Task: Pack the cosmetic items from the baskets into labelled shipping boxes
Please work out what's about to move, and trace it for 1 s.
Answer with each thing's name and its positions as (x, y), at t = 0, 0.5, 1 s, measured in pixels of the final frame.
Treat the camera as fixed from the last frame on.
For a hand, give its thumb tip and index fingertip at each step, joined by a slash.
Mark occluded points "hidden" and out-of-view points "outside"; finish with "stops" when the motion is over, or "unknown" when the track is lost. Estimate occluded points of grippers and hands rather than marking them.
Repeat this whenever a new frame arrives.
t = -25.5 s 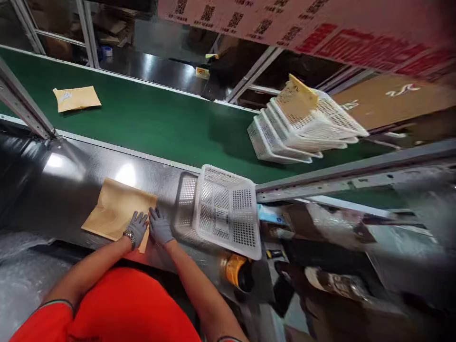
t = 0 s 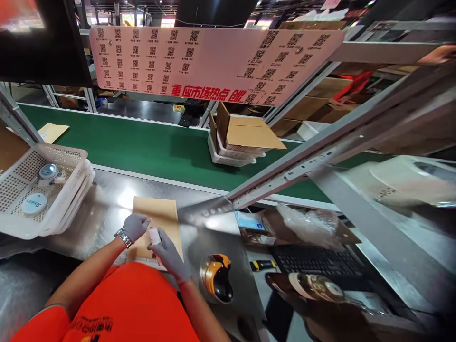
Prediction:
right hand: (152, 248)/(150, 235) (155, 230)/(154, 233) (150, 241)/(149, 237)

